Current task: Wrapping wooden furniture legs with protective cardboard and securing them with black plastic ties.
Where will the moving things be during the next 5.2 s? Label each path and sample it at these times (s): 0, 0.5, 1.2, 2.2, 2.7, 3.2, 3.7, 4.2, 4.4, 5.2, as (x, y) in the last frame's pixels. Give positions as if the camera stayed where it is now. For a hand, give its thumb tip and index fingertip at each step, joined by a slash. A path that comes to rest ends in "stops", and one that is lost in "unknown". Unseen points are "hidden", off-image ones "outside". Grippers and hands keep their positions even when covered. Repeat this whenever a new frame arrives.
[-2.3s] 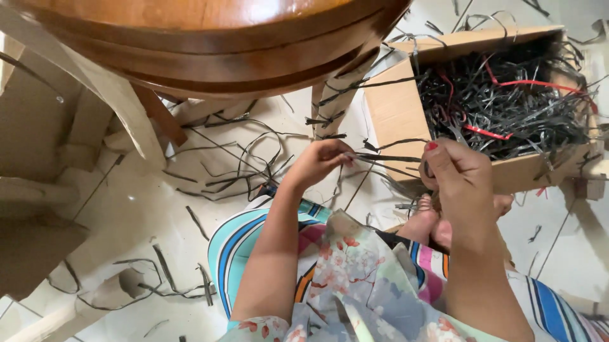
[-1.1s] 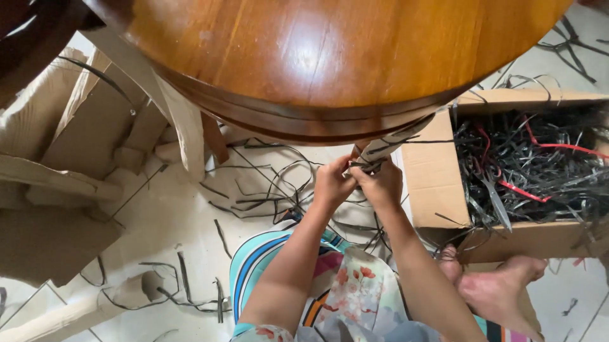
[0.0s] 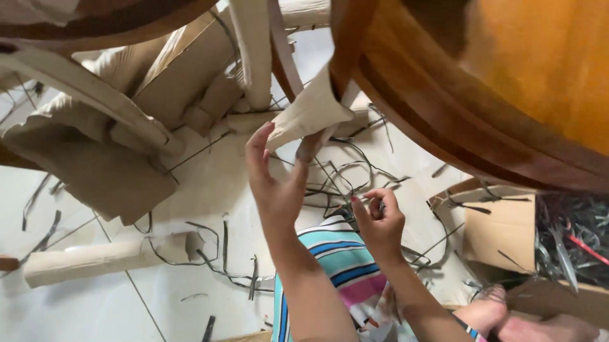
round wooden table: (485, 81) (426, 76) (479, 94) outside outside stops
cardboard wrapping sheet: (306, 116) (290, 119) (345, 164) (516, 220) (499, 222) (477, 217) (494, 231) (477, 222) (476, 225) (503, 258)
left hand: (307, 159)/(275, 122) (304, 149)/(284, 103) (359, 186)/(355, 143) (471, 246)/(477, 186) (455, 240)/(452, 210) (420, 223)/(431, 202) (429, 245)/(441, 229) (421, 236)/(430, 193) (416, 243)/(429, 222) (372, 257)/(371, 243)
right hand: (352, 198)/(364, 200) (299, 156)/(316, 137) (342, 173)/(348, 159) (458, 230)/(479, 228) (473, 232)/(484, 238) (410, 263)/(409, 256) (442, 261)/(457, 248) (453, 239)/(463, 241) (438, 243)/(453, 241) (471, 260)/(478, 258)

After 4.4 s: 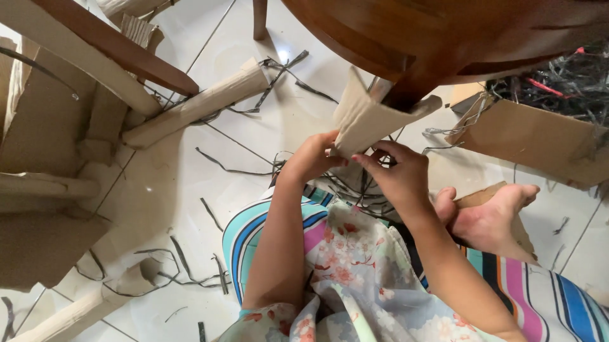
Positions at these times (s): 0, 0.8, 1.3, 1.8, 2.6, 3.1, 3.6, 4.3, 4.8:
cardboard wrapping sheet: (366, 122) (392, 142) (380, 120) (377, 123) (377, 123) (377, 123) (377, 123) (371, 129) (367, 127)
black plastic tie: hidden hidden hidden (372, 192) (417, 166) (416, 158) (411, 117) (426, 129) (347, 111)
left hand: (348, 165)/(352, 140) (327, 197)/(325, 184) (337, 172)/(338, 161) (335, 161)/(329, 157) (387, 163)/(387, 164) (353, 155)/(353, 158) (335, 129)/(335, 129) (350, 122)/(354, 106) (345, 114)/(341, 95)
right hand: (357, 156)/(370, 147) (393, 157)/(398, 152) (376, 149)/(389, 147) (398, 162)/(397, 157) (463, 178)/(448, 179) (499, 172)/(485, 170) (506, 119)/(507, 110) (428, 119)/(425, 110) (374, 124)/(433, 99)

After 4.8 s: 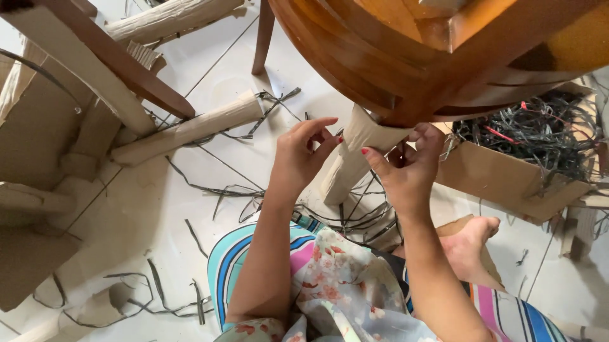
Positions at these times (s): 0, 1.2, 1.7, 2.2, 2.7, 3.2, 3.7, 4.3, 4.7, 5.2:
cardboard wrapping sheet: (362, 147) (374, 136) (372, 130) (372, 135) (370, 133) (370, 135) (372, 136) (366, 135) (352, 141) (352, 141)
black plastic tie: (341, 135) (388, 156) (402, 158) (397, 166) (398, 164) (400, 172) (378, 159) (381, 167) (384, 152) (369, 150)
left hand: (339, 138)/(337, 121) (371, 178)/(368, 177) (385, 163)/(400, 151) (383, 162)/(397, 159) (374, 164)/(402, 155) (375, 165)/(380, 156) (377, 176)/(380, 180) (367, 165)/(373, 172) (348, 148)/(354, 156) (310, 133)/(324, 147)
right hand: (364, 148)/(414, 130) (375, 146)/(412, 125) (413, 165)/(420, 157) (398, 173)/(404, 169) (387, 167)/(393, 157) (435, 195)/(435, 178) (387, 166)/(393, 161) (383, 174)/(395, 153) (433, 162)/(423, 157) (411, 158)/(406, 166)

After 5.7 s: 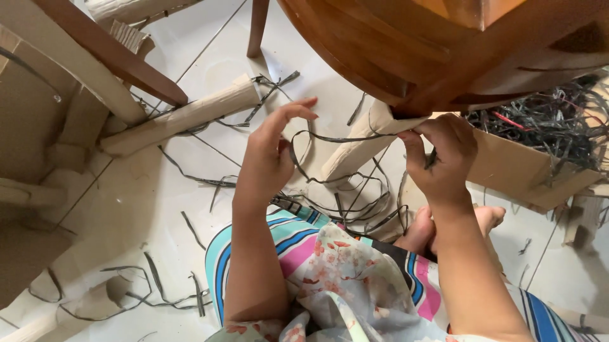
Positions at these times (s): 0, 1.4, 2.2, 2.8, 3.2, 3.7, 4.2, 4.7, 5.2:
black plastic tie: (352, 139) (377, 136) (373, 127) (386, 139) (379, 144) (380, 139) (383, 141) (391, 142) (381, 141)
left hand: (282, 142)/(316, 118) (350, 114)/(368, 126) (360, 124)/(360, 135) (380, 142)/(381, 130) (377, 137)/(378, 128) (381, 148)/(382, 130) (380, 150)/(381, 131) (384, 166)/(385, 135) (371, 145)/(379, 138)
right hand: (400, 128)/(412, 133) (379, 150)/(391, 185) (382, 134)/(401, 168) (389, 171)/(384, 162) (356, 195)/(371, 158) (389, 170)/(395, 160) (383, 157)/(392, 148) (389, 156)/(392, 157) (386, 151)/(386, 149)

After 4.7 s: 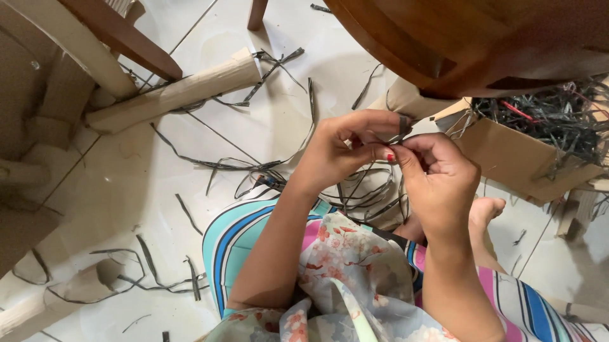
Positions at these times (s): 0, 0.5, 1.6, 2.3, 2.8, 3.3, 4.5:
black plastic tie: (401, 131) (391, 129) (388, 125) (393, 131) (391, 132) (387, 132) (403, 128)
left hand: (392, 156)/(397, 123) (380, 133)/(390, 127) (380, 131)/(377, 131) (386, 136)/(385, 132) (381, 139)/(382, 134) (382, 133)/(382, 132) (403, 154)/(386, 127)
right hand: (397, 146)/(400, 147) (394, 140)/(394, 138) (393, 129)/(397, 132) (399, 124)/(399, 127) (401, 122)/(400, 132) (394, 131)/(393, 130) (402, 152)/(405, 151)

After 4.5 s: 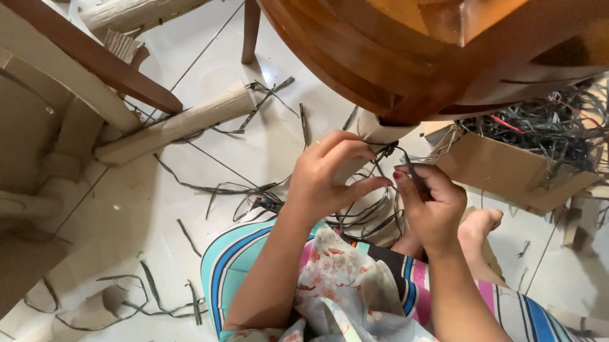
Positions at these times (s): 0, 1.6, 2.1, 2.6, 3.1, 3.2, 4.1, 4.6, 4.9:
black plastic tie: (392, 152) (362, 163) hidden hidden hidden hidden hidden hidden hidden
cardboard box of plastic ties: (523, 144) (523, 144) (523, 144) (523, 144) (528, 137) (527, 141) (509, 151) (509, 153) (521, 156)
left hand: (390, 178)/(371, 155) (455, 246)/(446, 238) (422, 241)/(430, 236) (408, 242)/(412, 238) (405, 242)/(410, 238) (402, 242)/(411, 239) (397, 238)/(407, 236) (442, 226)/(462, 215) (443, 225)/(444, 223)
right hand: (396, 173)/(398, 172) (393, 244)/(399, 248) (422, 202)/(423, 192) (414, 189)/(432, 166) (427, 178)/(444, 162) (428, 184)/(439, 171) (459, 234)/(451, 235) (450, 252)/(469, 254) (469, 226)/(464, 220)

